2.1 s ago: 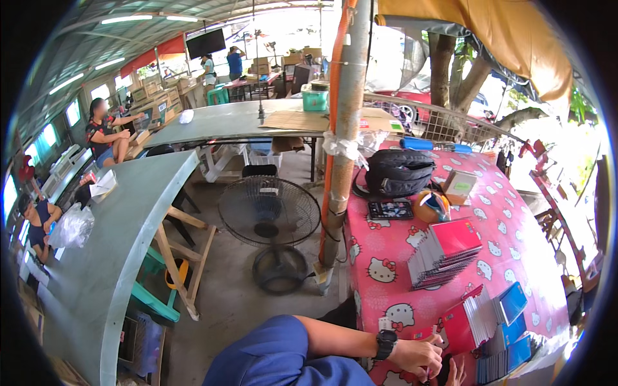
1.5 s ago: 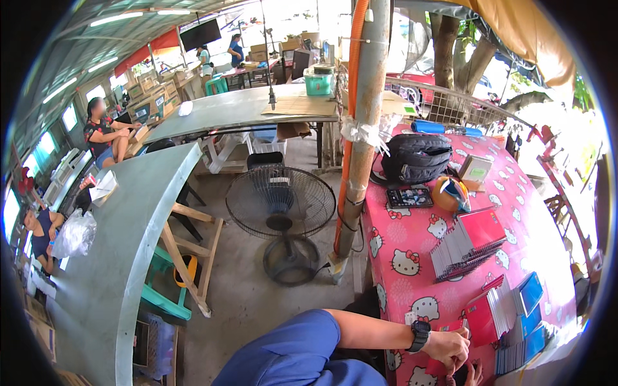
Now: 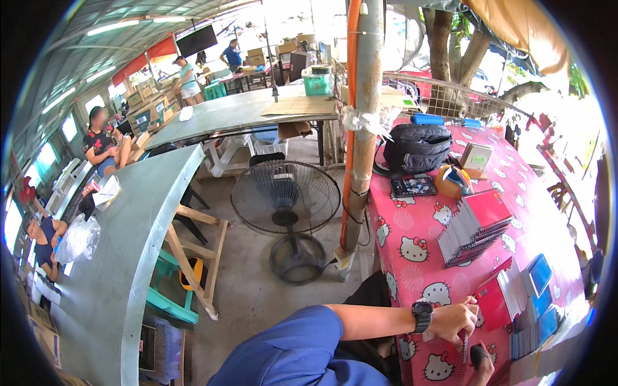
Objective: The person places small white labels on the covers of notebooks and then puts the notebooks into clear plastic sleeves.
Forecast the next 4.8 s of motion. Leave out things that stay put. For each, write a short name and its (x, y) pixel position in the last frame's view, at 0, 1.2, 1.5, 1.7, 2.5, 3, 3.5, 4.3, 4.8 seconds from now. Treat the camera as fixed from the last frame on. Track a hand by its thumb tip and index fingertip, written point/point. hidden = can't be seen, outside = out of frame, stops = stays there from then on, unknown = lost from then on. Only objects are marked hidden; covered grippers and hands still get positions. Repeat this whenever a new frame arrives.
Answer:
black rubber pad: (477, 356) (472, 342) (467, 332) (465, 327) (480, 337) stops
red notebook: (464, 343) (457, 341) (454, 340) (453, 338) (473, 336) (471, 336) (477, 314) (464, 298) (444, 272)
left hand: (456, 351)/(461, 338) (449, 342)/(458, 322) (448, 341)/(456, 324) (447, 341)/(456, 323) (456, 344)/(468, 326) (454, 338)/(464, 326) (462, 311)/(470, 304) (452, 306)/(460, 303) (444, 276)/(440, 260)
right hand: (481, 353)/(478, 342) (475, 341)/(467, 337) (478, 336)/(470, 330) (477, 333)/(471, 329) (471, 335)/(481, 328) (462, 329)/(474, 331) (465, 317)/(478, 313) (449, 314)/(466, 309) (447, 274)/(451, 264)

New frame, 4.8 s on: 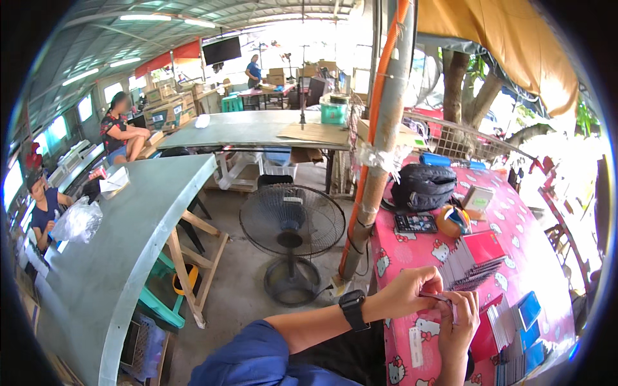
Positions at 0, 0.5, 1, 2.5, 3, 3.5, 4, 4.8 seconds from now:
red notebook: (439, 301) (494, 223) (483, 250) stops
left hand: (439, 306)/(437, 291) (479, 216)/(475, 198) (477, 229)/(474, 229) (448, 344)/(451, 345) outside (415, 231)/(421, 208) (413, 221)/(418, 202) (426, 251)/(424, 226)
right hand: (442, 304)/(447, 295) (520, 265)/(523, 253) (507, 250)/(507, 248) (536, 365)/(533, 365) (533, 368)/(538, 361) outside outside (458, 369)/(467, 369)

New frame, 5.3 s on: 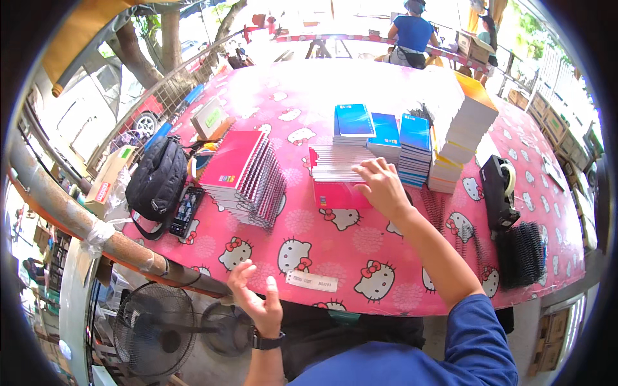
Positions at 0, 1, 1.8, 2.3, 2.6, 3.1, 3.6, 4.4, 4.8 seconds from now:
black rubber pad: (407, 197) (407, 197) (407, 197) (407, 197) (407, 197) (407, 197) (407, 197) (387, 218) (396, 259)
red notebook: (342, 194) (334, 262) (356, 270) (360, 277) (360, 278) (360, 278) (347, 280) (350, 278) (352, 281)
spiral binding coil: hidden (462, 257) (466, 240) (411, 264) (406, 265) (396, 281) (410, 285) (414, 299) (398, 297)
left hand: (270, 280)/(252, 268) (329, 268)/(312, 247) (354, 273)/(359, 267) (365, 282)/(367, 273) (367, 282)/(368, 274) (366, 283)/(369, 274) (386, 296)/(381, 282) (384, 303)/(383, 283) (358, 288)/(352, 278)
right hand: (359, 182)/(359, 176) (356, 251)/(355, 247) (457, 242)/(456, 240) (411, 273)/(410, 262) (405, 275)/(402, 264) (397, 286)/(389, 277) (402, 238)/(397, 219) (383, 235)/(389, 210) (392, 276)/(393, 257)

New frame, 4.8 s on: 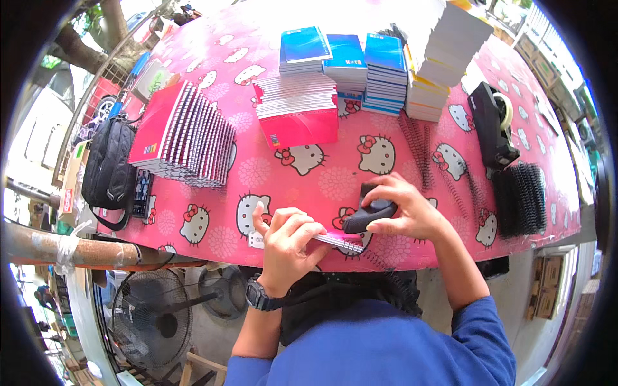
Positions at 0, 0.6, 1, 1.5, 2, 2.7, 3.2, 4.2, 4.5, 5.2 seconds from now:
black rubber pad: (370, 210) (343, 215) (353, 205) (320, 204) (346, 192) (336, 171) stops
red notebook: (321, 237) (317, 228) (317, 225) (317, 225) (325, 226) (308, 241) (286, 217) (174, 109) (171, 115) (160, 121)
red notebook: (299, 127) (299, 127) (299, 127) (299, 127) (299, 127) (299, 127) (299, 127) (299, 127) (299, 127) (280, 106)
spiral binding coil: (377, 258) (377, 246) (363, 228) (350, 231) (330, 224) (320, 240) hidden hidden hidden hidden
left hand: (330, 244)/(321, 234) (332, 237)/(313, 199) (319, 229)/(296, 217) (319, 227)/(297, 218) (326, 227)/(305, 214) (314, 239)/(299, 232) (285, 212)/(254, 195) (128, 135)/(148, 116) (132, 156)/(152, 132) (200, 247)/(162, 221)
right hand: (369, 229)/(368, 203) (353, 233)/(342, 212) (364, 211)/(342, 204) (326, 218)/(322, 202) (334, 213)/(334, 179) (306, 247)/(314, 225) (313, 212)/(314, 200) (202, 58)/(204, 66) (200, 96)/(221, 83) (303, 105)/(301, 102)

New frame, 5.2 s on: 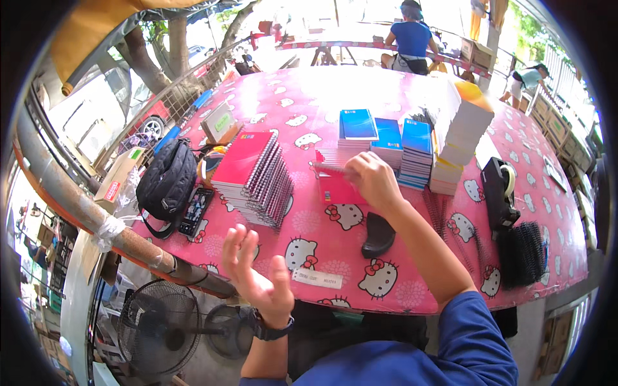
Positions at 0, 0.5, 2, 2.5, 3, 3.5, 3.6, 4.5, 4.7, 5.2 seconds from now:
black rubber pad: (378, 234) (378, 234) (378, 234) (378, 234) (378, 234) (378, 234) (378, 234) (371, 228) (371, 247) (368, 247)
red notebook: (336, 172) (357, 265) (336, 258) (335, 259) (338, 257) (324, 269) (320, 268) (303, 268) (334, 268) (333, 266)
spiral binding coil: hidden hidden (365, 248) (367, 242) (366, 250) (370, 259) (373, 259) (360, 260) (356, 260) (353, 262)
left hand: (271, 259)/(247, 231) (341, 271)/(352, 256) (334, 261)/(336, 248) (336, 261)/(336, 251) (338, 259)/(338, 251) (363, 268)/(356, 254) (367, 269)/(362, 257) (365, 261)/(358, 256) (352, 268)/(345, 257) (343, 268)/(338, 253)
right hand: (351, 173)/(350, 171) (364, 277)/(363, 262) (370, 252)/(367, 244) (367, 247)/(364, 241) (367, 252)/(363, 247) (369, 255)/(352, 241) (372, 246)/(363, 230) (377, 227)/(369, 221) (392, 241)/(368, 240) (373, 249)/(361, 242)

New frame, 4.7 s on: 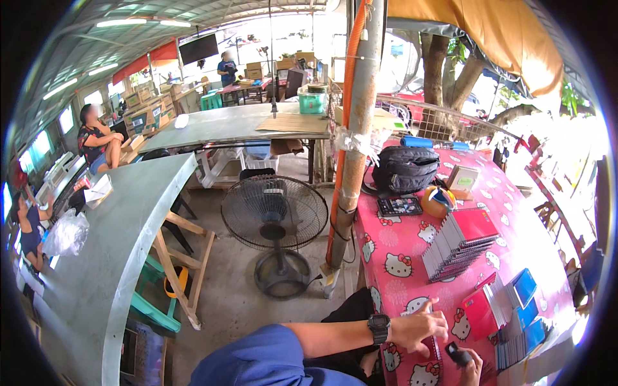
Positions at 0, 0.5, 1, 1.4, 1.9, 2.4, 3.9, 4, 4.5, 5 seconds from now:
black rubber pad: (459, 355) (453, 355) (448, 350) (448, 346) (437, 343) (463, 350) stops
red notebook: (430, 340) (430, 338) (428, 330) (428, 338) (431, 342) (460, 352) (480, 223) stops
red notebook: (479, 314) (479, 314) (479, 314) (479, 314) (479, 314) (479, 314) (480, 320) (475, 313) (450, 336) (423, 347)
spiral binding coil: (436, 353) (432, 352) (431, 338) (425, 350) (424, 372) (448, 355) hidden hidden hidden hidden
spiral binding coil: hidden hidden hidden hidden hidden hidden hidden hidden outside (453, 372)
left hand: (429, 354)/(435, 344) (424, 348)/(436, 338) (428, 343)/(439, 298) (419, 348)/(420, 328) (416, 354)/(424, 332) (432, 359)/(443, 342) (488, 311)/(499, 307) (486, 312)/(494, 309) (461, 328)/(468, 327) (428, 345)/(441, 346)
right hand: (469, 366)/(457, 352) (453, 359)/(451, 349) (460, 353)/(454, 344) (450, 355)/(448, 344) (432, 353)/(440, 342) (442, 353)/(456, 345) (478, 349)/(479, 354) (493, 369)/(491, 374) (485, 385)/(494, 382) (450, 374)/(457, 367)

